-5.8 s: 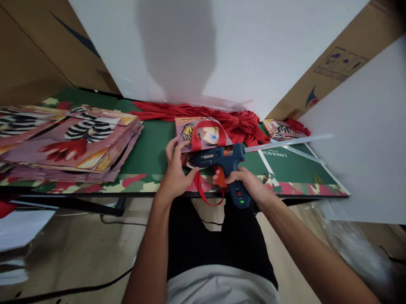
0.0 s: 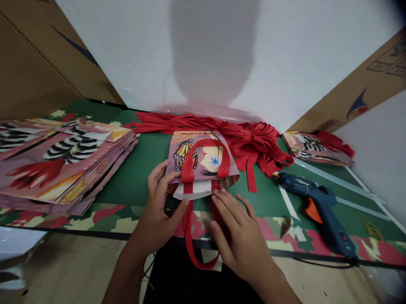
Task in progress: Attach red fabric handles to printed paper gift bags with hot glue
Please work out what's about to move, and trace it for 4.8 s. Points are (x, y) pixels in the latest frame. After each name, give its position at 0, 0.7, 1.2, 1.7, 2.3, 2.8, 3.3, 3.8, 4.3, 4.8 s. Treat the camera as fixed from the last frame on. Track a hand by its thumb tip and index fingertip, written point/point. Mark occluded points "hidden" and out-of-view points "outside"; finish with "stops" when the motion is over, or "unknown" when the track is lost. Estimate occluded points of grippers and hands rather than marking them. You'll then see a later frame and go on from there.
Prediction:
printed gift bag with red handles: (201, 160) (202, 160) (204, 159) (203, 158) (205, 160) (202, 164) (198, 163) (198, 170) (195, 166) (197, 163)
left hand: (186, 197)/(182, 175) (175, 207)/(182, 191) (188, 202)/(196, 185) (195, 199)/(200, 184) (200, 199)/(203, 187) (189, 207)/(199, 199) (176, 159)/(174, 160) (180, 178)/(187, 169) (191, 172)/(194, 160) (192, 164)/(196, 158)
right hand: (217, 222)/(210, 196) (203, 205)/(206, 183) (198, 204)/(190, 183) (215, 198)/(209, 183) (210, 199)/(209, 183) (223, 191)/(212, 181) (218, 157)/(215, 156) (203, 211)/(196, 216) (200, 159)/(200, 168) (199, 160)/(198, 168)

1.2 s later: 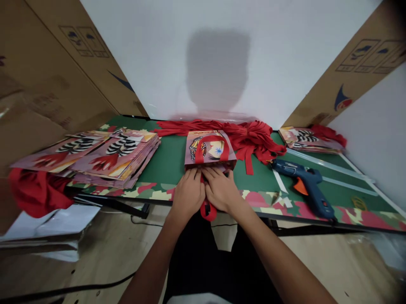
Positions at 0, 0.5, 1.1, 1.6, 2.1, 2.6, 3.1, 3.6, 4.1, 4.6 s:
printed gift bag with red handles: (209, 150) (209, 150) (210, 150) (208, 152) (205, 154) stops
left hand: (199, 182)/(204, 171) (204, 180)/(207, 170) (208, 180)/(210, 173) (200, 182)/(207, 178) (189, 150)/(187, 153) (192, 166)/(197, 160) (200, 161)/(202, 154) (201, 156)/(204, 152) (199, 156)/(205, 155) (200, 155)/(200, 154)
right hand: (206, 183)/(200, 169) (219, 178)/(214, 169) (215, 179)/(215, 169) (224, 171)/(216, 167) (220, 148)/(218, 149) (210, 185)/(205, 190) (206, 149)/(207, 157) (206, 153)/(206, 160) (203, 156)/(205, 159) (201, 157)/(201, 156)

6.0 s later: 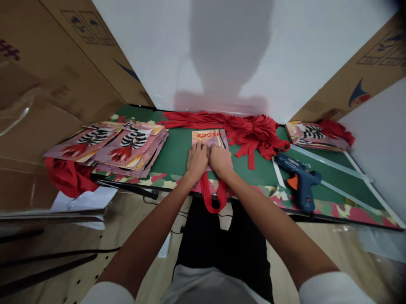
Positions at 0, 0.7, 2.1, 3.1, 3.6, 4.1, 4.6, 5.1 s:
printed gift bag with red handles: (210, 149) (209, 149) (223, 170) (227, 209) (233, 209) (236, 211) (245, 247) (247, 254)
left hand: (204, 151)/(207, 149) (203, 151)/(208, 147) (205, 184)/(205, 178) (197, 203)/(197, 201) (197, 238)/(194, 240) (195, 255)/(192, 268) (197, 259)/(195, 253) (193, 266)/(196, 257)
right hand: (210, 149)/(211, 150) (210, 145)/(210, 149) (229, 150)/(227, 149) (230, 167)/(229, 166) unknown

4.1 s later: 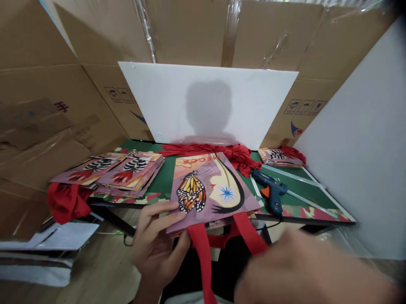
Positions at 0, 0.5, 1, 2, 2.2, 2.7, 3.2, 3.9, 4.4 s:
printed gift bag with red handles: (211, 188) (219, 215) (220, 220) outside outside outside outside outside outside
left hand: (187, 221)/(185, 215) (188, 227)/(186, 220) (185, 229)/(187, 221) (204, 240)/(202, 244) (201, 238)/(199, 243) (202, 245)/(202, 244) (205, 258)/(197, 263) (210, 256)/(202, 261) (208, 263)/(202, 251)

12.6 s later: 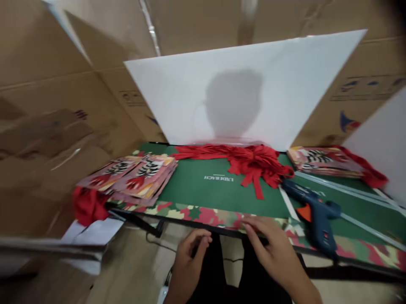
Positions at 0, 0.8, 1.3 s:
printed gift bag without handles: (143, 175) (205, 205) (212, 199)
left hand: (210, 236)/(213, 239) (209, 217)/(204, 194) (225, 221)/(220, 198)
right hand: (249, 225)/(241, 223) (233, 202)/(231, 194) unknown

